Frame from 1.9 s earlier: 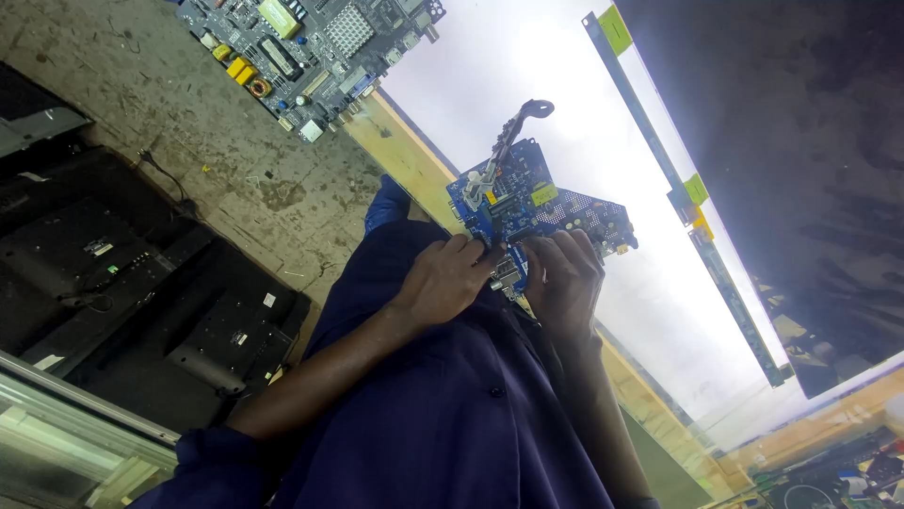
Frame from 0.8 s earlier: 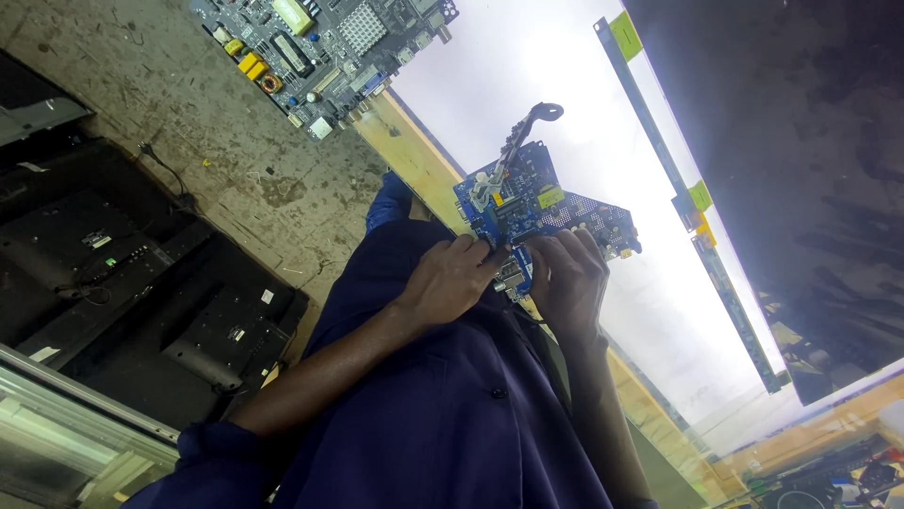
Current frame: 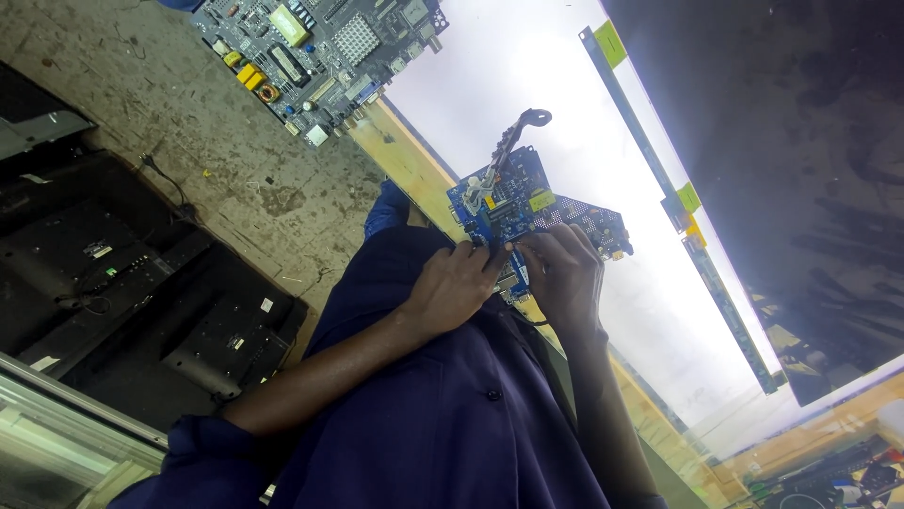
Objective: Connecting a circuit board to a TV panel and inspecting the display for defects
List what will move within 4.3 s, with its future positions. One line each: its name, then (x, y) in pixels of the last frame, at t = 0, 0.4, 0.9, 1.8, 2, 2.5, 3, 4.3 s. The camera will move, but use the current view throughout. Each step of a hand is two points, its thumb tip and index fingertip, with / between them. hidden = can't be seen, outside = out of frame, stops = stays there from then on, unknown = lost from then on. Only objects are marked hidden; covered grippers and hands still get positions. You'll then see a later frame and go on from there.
blue circuit board: (530, 223) (529, 222) (529, 222) (518, 215) (518, 213) (529, 223) (528, 217) (515, 212)
black display cable with wide flat connector: (534, 321) (539, 323) (543, 321) (472, 270) (472, 270) (472, 270) (472, 270) (630, 414)
left hand: (488, 266)/(499, 257) (495, 265)/(490, 261) (512, 274)/(514, 265) (403, 289)/(415, 284) (398, 282)/(410, 278) (391, 277)/(405, 273) (393, 280)/(404, 276) (588, 359)/(586, 371)
right hand: (518, 242)/(523, 245) (522, 242)/(522, 244) (518, 242)/(527, 246) (512, 246)/(519, 237) (514, 243)/(520, 233) (520, 246)/(531, 244) (514, 243)/(527, 246) (616, 421)/(588, 389)

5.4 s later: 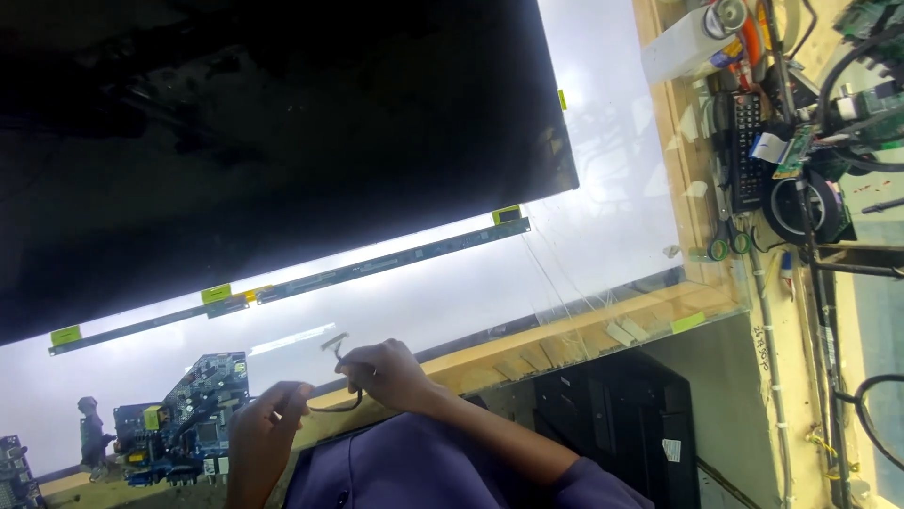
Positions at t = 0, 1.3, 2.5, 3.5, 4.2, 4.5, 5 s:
black display cable with wide flat connector: (336, 409) (328, 317) (328, 321) (295, 395) (287, 397) stops
left hand: (302, 386)/(312, 397) (316, 316)/(309, 308) (316, 320)/(308, 314) (299, 315)/(292, 310) (296, 306)/(285, 301) (299, 303)/(291, 297) (299, 303)/(292, 298)
right hand: (348, 364)/(338, 373) (327, 334)/(347, 346) (329, 336)/(349, 349) (312, 334)/(329, 338) (312, 326)/(326, 335) stops

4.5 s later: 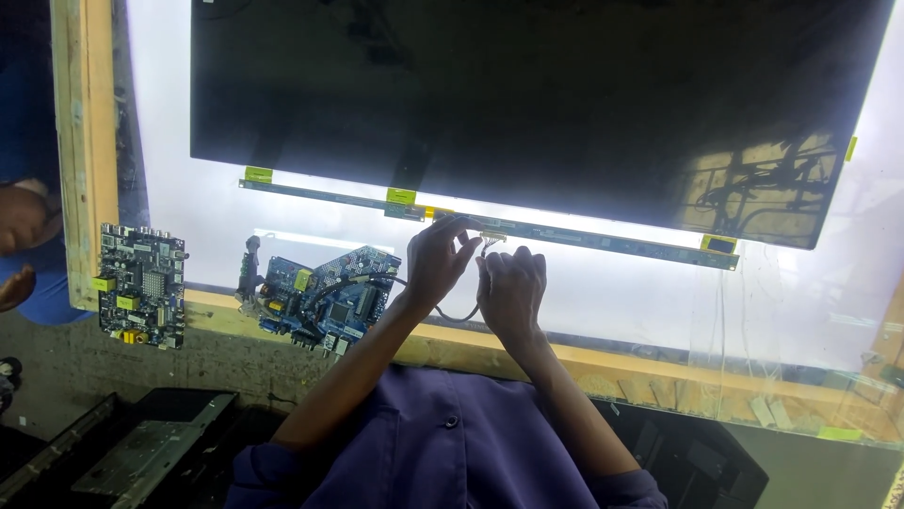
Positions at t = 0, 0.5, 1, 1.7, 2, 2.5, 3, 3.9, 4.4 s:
right hand: (484, 259)/(491, 276) (483, 260)/(492, 279) (483, 260)/(492, 277) (484, 260)/(492, 279) (482, 259)/(493, 278) (483, 258)/(501, 272) (513, 244)/(514, 248) (508, 244)/(511, 251) (507, 238)/(510, 250)

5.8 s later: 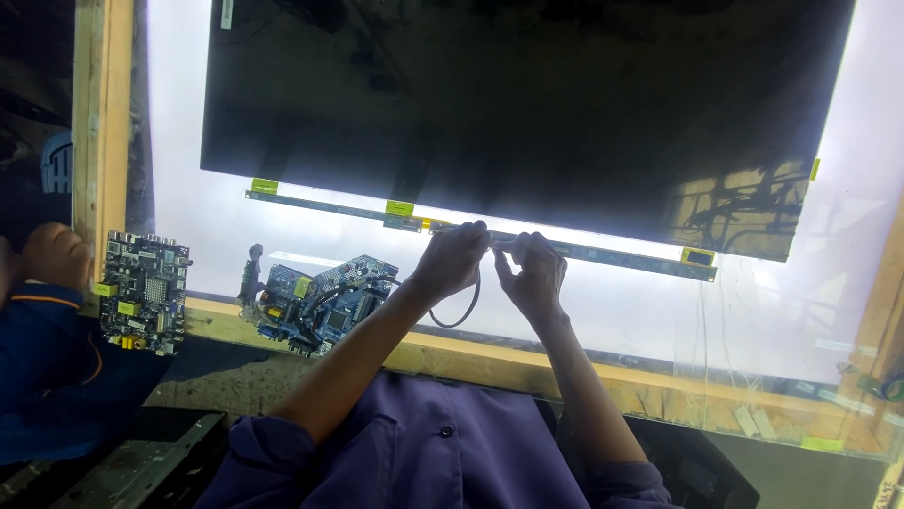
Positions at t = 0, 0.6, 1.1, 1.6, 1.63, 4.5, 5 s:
black display cable with wide flat connector: (446, 325) (444, 333) (441, 334) (457, 326) (460, 326) (397, 337) (397, 337)
left hand: (475, 251)/(479, 251) (458, 248)/(458, 248) (468, 254)/(465, 249) (475, 239)/(475, 237) (474, 244)/(476, 242) (150, 375)/(151, 360) (143, 374)/(147, 357)

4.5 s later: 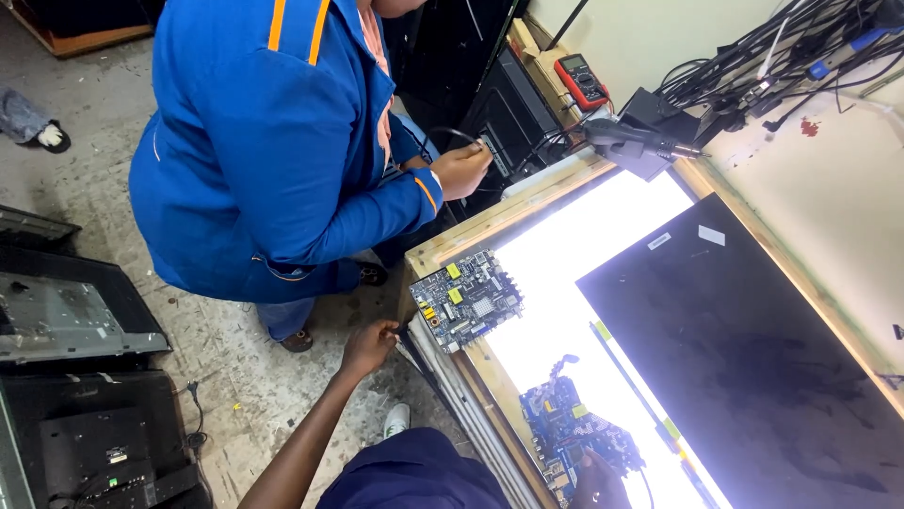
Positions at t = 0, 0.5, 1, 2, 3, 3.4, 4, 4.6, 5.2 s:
left hand: (395, 337)/(397, 325) (392, 331)/(395, 320) (392, 337)/(396, 328) (428, 414)/(436, 403) (452, 410)/(455, 401) (519, 398)/(512, 398) (554, 391)/(536, 387) (561, 427)/(554, 417) (510, 392)/(525, 377)

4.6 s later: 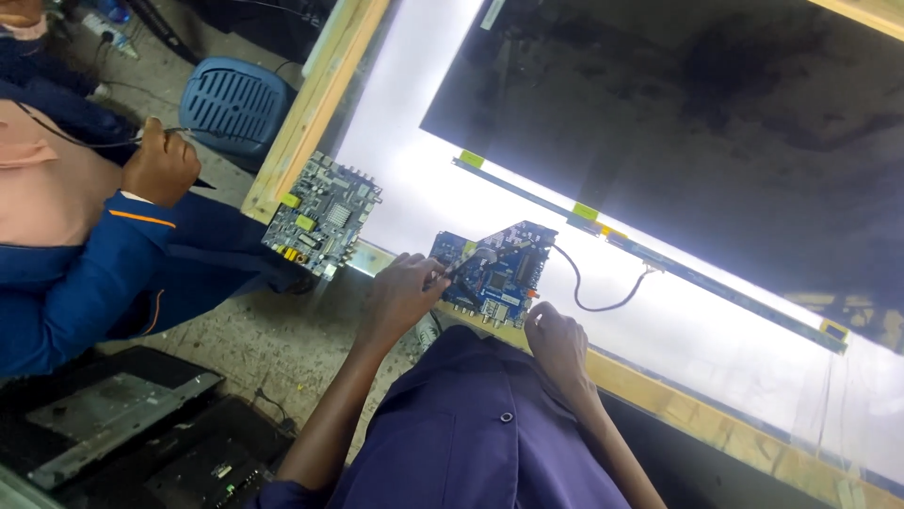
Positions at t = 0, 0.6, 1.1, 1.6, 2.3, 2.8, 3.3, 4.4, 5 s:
black power cable with small white plug: (106, 144) (106, 144) (106, 144) (106, 144) (373, 324) (444, 314) (389, 278) (314, 284) (329, 270)
left hand: (446, 282)/(440, 276) (387, 279)/(397, 256) (224, 342)/(241, 318) (171, 380)/(222, 344) (379, 322)/(380, 315) (470, 318)/(472, 311) (464, 262)/(459, 256) (372, 277)/(371, 273) (401, 270)/(400, 273)
right hand: (530, 320)/(532, 321) (529, 326)/(535, 324) (517, 316)/(518, 325) (512, 320)/(515, 325) (525, 319)/(525, 315) (490, 328)/(484, 313) (470, 257)/(470, 267) (466, 255)/(467, 239) (458, 253)/(463, 237)

